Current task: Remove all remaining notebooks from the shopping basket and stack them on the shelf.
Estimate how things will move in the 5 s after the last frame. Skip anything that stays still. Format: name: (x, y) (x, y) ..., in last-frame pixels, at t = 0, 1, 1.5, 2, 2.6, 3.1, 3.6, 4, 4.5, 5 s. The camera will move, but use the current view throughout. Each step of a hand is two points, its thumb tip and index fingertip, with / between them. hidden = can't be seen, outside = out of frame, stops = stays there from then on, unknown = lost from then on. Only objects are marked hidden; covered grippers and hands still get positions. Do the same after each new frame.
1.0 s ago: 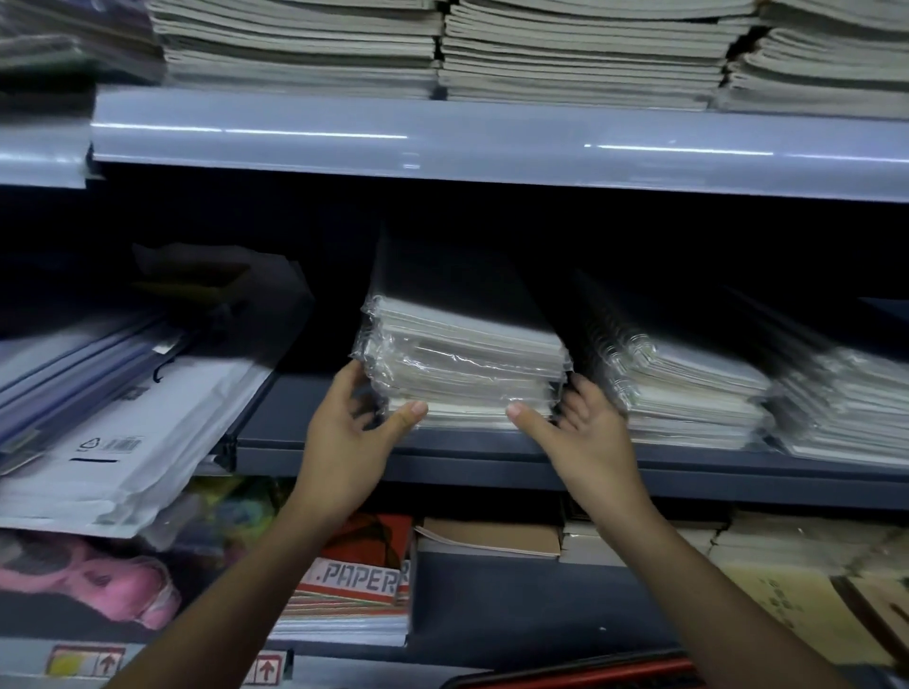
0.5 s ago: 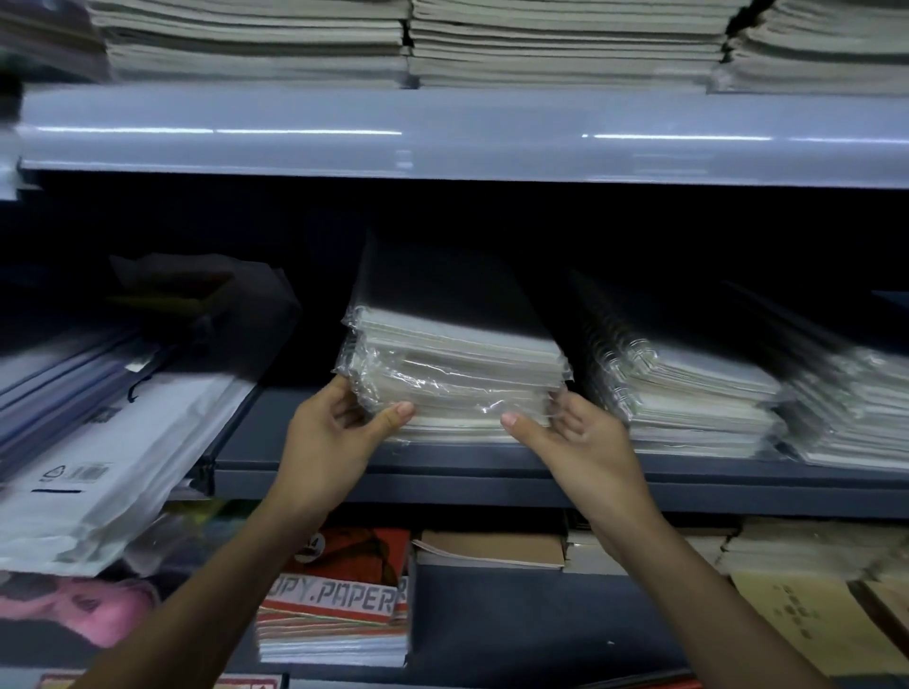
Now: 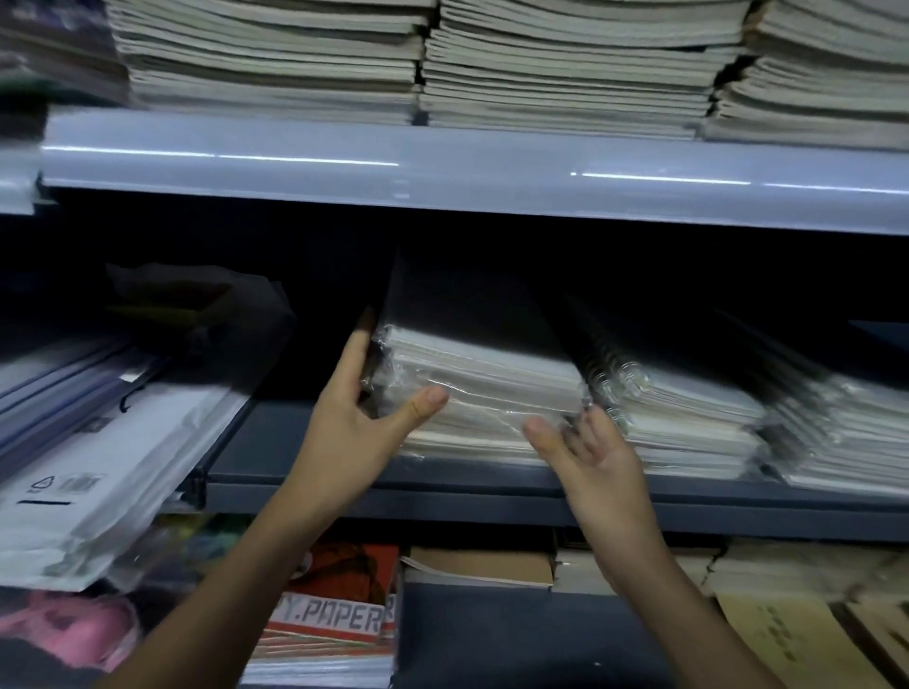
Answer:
stack of large plastic-wrapped notebooks: (479, 374) (475, 374) (477, 375) (460, 373) stops
left hand: (444, 393)/(403, 331) (419, 404)/(419, 398) (431, 442)/(420, 398) (591, 496)/(552, 422) (672, 454)/(614, 385) (654, 443)/(625, 391) (663, 440)/(611, 380) (697, 470)/(614, 399) (843, 532)/(782, 447) (869, 483)/(820, 419)
right hand: (527, 430)/(542, 407) (542, 383)/(534, 388) (524, 430)/(535, 413) (732, 460)/(735, 451) (746, 399)/(752, 388) (748, 419)/(746, 406) (723, 448)/(754, 411) (744, 467)/(787, 419) (902, 508)/outside (896, 481)/outside

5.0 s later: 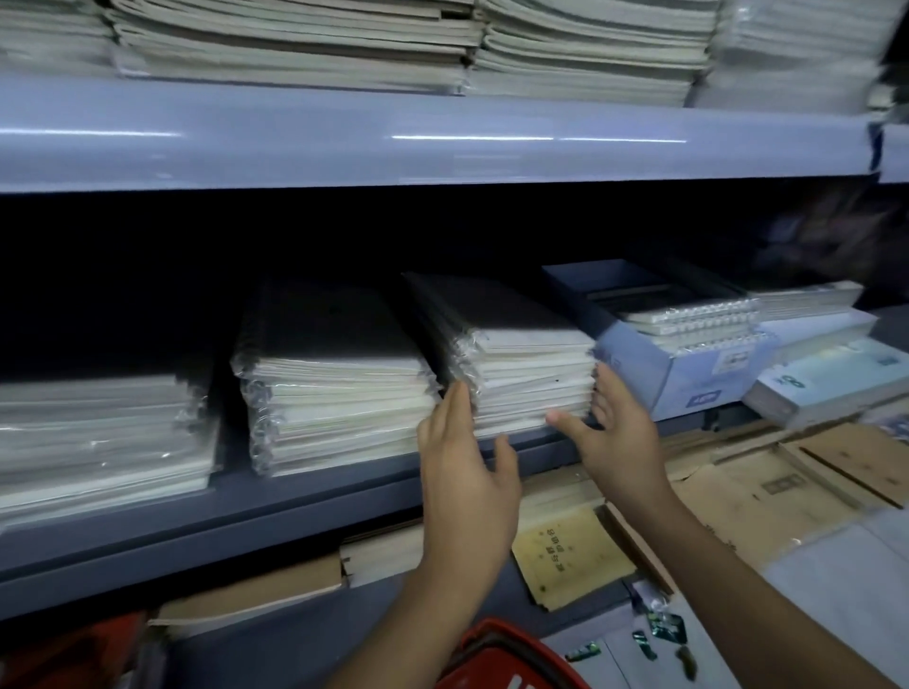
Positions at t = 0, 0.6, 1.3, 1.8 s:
left hand: (502, 428)/(465, 375) (504, 402)/(449, 334) (345, 439)/(330, 404) (273, 487)/(258, 458)
right hand: (545, 414)/(571, 366) (550, 403)/(586, 345) (485, 443)/(498, 406) (381, 467)/(388, 451)

